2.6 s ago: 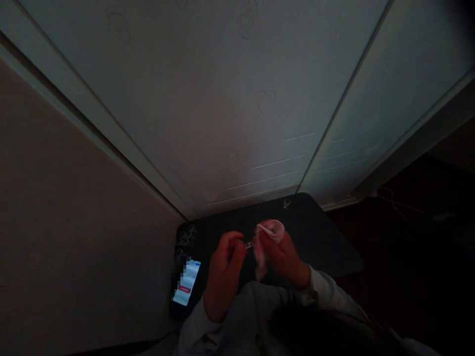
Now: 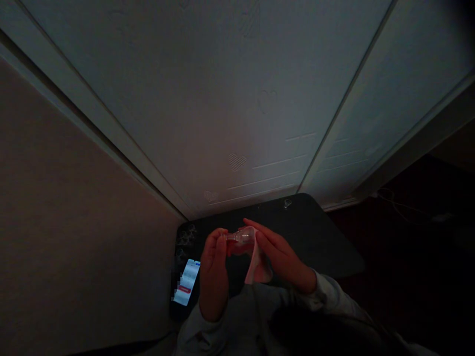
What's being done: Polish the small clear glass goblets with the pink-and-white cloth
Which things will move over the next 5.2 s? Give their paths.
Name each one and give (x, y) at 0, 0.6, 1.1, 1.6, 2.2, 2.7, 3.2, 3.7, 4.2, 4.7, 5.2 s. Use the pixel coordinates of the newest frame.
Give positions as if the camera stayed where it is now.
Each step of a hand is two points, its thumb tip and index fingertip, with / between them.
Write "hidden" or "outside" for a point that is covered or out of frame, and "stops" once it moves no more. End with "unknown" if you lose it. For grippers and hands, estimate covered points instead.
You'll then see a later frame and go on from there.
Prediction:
small clear glass goblet: (237, 237) (242, 237) (239, 240) (243, 242) (240, 244) (244, 244) (247, 247) (248, 244) (262, 244) (265, 251) (264, 250)
pink-and-white cloth: (253, 251) (254, 244) (250, 239) (250, 241) (251, 246) (254, 245) (262, 250) (262, 249) (272, 244) (276, 244) (271, 248)
left hand: (221, 234)/(227, 233) (232, 236)/(233, 233) (238, 242)/(234, 237) (245, 245)/(242, 238) (243, 247)/(240, 241) (245, 246)/(244, 241) (246, 247)/(244, 241) (241, 242)/(243, 239) (263, 258)/(268, 243) (267, 261)/(269, 246) (264, 263)/(268, 249)
right hand: (256, 233)/(242, 222) (262, 226)/(247, 221) (260, 230)/(246, 226) (256, 235)/(242, 230) (246, 249)/(237, 242) (245, 246)/(243, 242) (250, 250)/(247, 247) (256, 253)/(252, 227) (279, 238)/(271, 217) (303, 229)/(269, 221) (284, 243)/(260, 229)

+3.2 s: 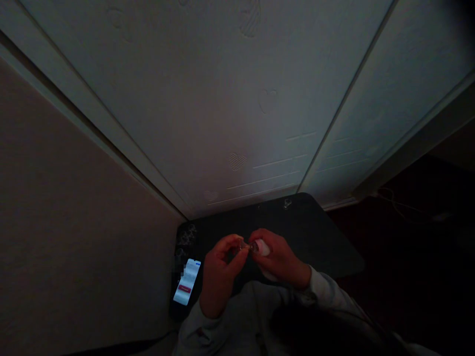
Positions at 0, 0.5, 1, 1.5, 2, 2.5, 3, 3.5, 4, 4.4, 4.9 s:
small clear glass goblet: (247, 247) (248, 244) (262, 245) (264, 251) (263, 250) (263, 253) (252, 246) (246, 251) (239, 246) stops
pink-and-white cloth: (262, 250) (262, 249) (271, 245) (275, 245) (270, 249) (270, 249) (262, 251) (255, 258) (253, 247) (250, 250) (248, 251)
left hand: (246, 247)/(244, 242) (241, 242)/(244, 240) (263, 258)/(268, 244) (267, 262)/(269, 246) (264, 263)/(268, 249) (259, 262)/(261, 251) (245, 249)/(254, 245) (250, 257)/(248, 243) (244, 248)/(241, 241) stops
right hand: (250, 250)/(247, 248) (256, 254)/(252, 228) (278, 239)/(271, 218) (301, 231)/(269, 222) (283, 244)/(259, 230) (287, 239)/(252, 226) (264, 239)/(251, 238) (236, 262)/(232, 257) (245, 250)/(244, 239) (243, 250)/(236, 251) (242, 248)/(232, 242)

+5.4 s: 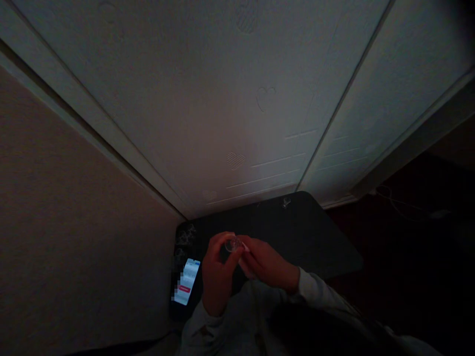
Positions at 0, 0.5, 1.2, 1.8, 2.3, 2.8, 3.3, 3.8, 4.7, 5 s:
small clear glass goblet: (232, 244) (233, 246) (240, 250) (235, 245) (241, 249) (245, 250) (245, 251) (250, 253) (249, 251) (234, 244)
pink-and-white cloth: (244, 247) (247, 262) (254, 268) (251, 261) (256, 262) (256, 257) (257, 249) (257, 247) (258, 244) (253, 248)
left hand: (237, 247)/(234, 237) (238, 248)/(235, 238) (244, 255)/(242, 243) (239, 249)/(237, 239) (243, 253)/(242, 243) (247, 255)/(248, 243) (248, 256)/(248, 242) (251, 259)/(255, 245) (251, 257)/(250, 244) (240, 246)/(233, 239)
right hand: (239, 249)/(231, 249) (241, 250)/(236, 257) (240, 257)/(236, 260) (245, 243)/(237, 249) (247, 237)/(240, 243) (249, 234)/(240, 236) (248, 235)/(248, 234) unknown

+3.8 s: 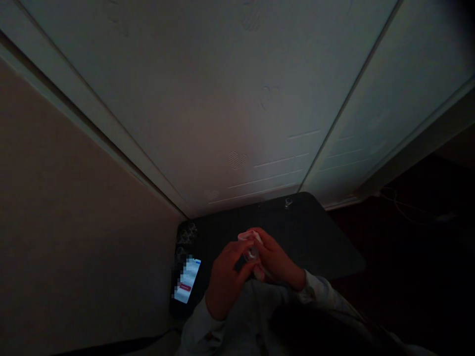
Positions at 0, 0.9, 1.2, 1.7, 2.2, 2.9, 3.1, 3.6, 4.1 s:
small clear glass goblet: (251, 253) (250, 252) (236, 244) (244, 248) (246, 248) (246, 251) (246, 251) (246, 252) (238, 246)
left hand: (252, 259)/(256, 245) (252, 257)/(251, 245) (241, 246)/(235, 239) (244, 253)/(241, 244) (246, 253)/(245, 241) (247, 255)/(244, 245) (247, 255)/(246, 245) (248, 255)/(249, 246) (240, 250)/(239, 242)

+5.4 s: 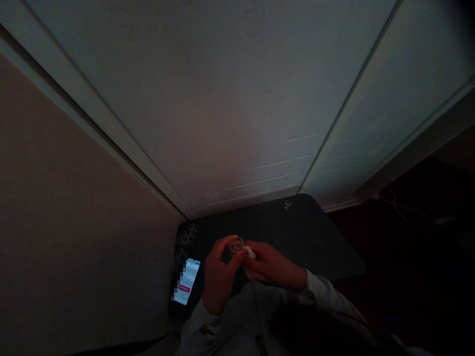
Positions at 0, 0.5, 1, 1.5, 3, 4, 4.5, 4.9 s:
small clear glass goblet: (237, 245) (230, 242) (228, 243) (234, 247) (234, 251) (230, 250) (226, 249) (222, 249)
pink-and-white cloth: (250, 261) (248, 252) (245, 247) (251, 267) (247, 265) (248, 277) (241, 264) (242, 269)
left hand: (241, 250)/(236, 239) (231, 242)/(223, 238) (233, 242)/(225, 239) (239, 250)/(233, 239) (236, 255)/(232, 243) (236, 254)/(231, 244) (234, 247)/(229, 244) (230, 246)/(226, 241)
right hand: (239, 257)/(237, 259) (240, 250)/(237, 244) (252, 243)/(238, 228) (242, 255)/(236, 249) (240, 258)/(238, 258) (235, 260)/(233, 258) (236, 258)/(237, 261) (236, 260)/(232, 256)

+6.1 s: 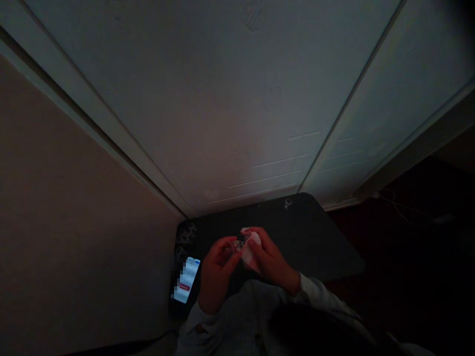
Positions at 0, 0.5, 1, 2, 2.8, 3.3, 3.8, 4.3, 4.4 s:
small clear glass goblet: (235, 246) (238, 246) (243, 249) (244, 254) (230, 252) (233, 244) (241, 246) (243, 245) (245, 247)
left hand: (240, 251)/(234, 240) (238, 252)/(236, 239) (244, 256)/(241, 243) (247, 259)/(246, 244) (222, 239)/(220, 234) (238, 246)/(236, 240) (245, 251)/(244, 248) (241, 251)/(234, 238) (246, 255)/(242, 241)
right hand: (249, 239)/(243, 234) (248, 241)/(248, 243) (252, 235)/(250, 246) (247, 236)/(245, 242) (265, 226)/(251, 226) (259, 230)/(247, 222) (255, 235)/(242, 230) (256, 233)/(247, 241) (257, 231)/(252, 238)

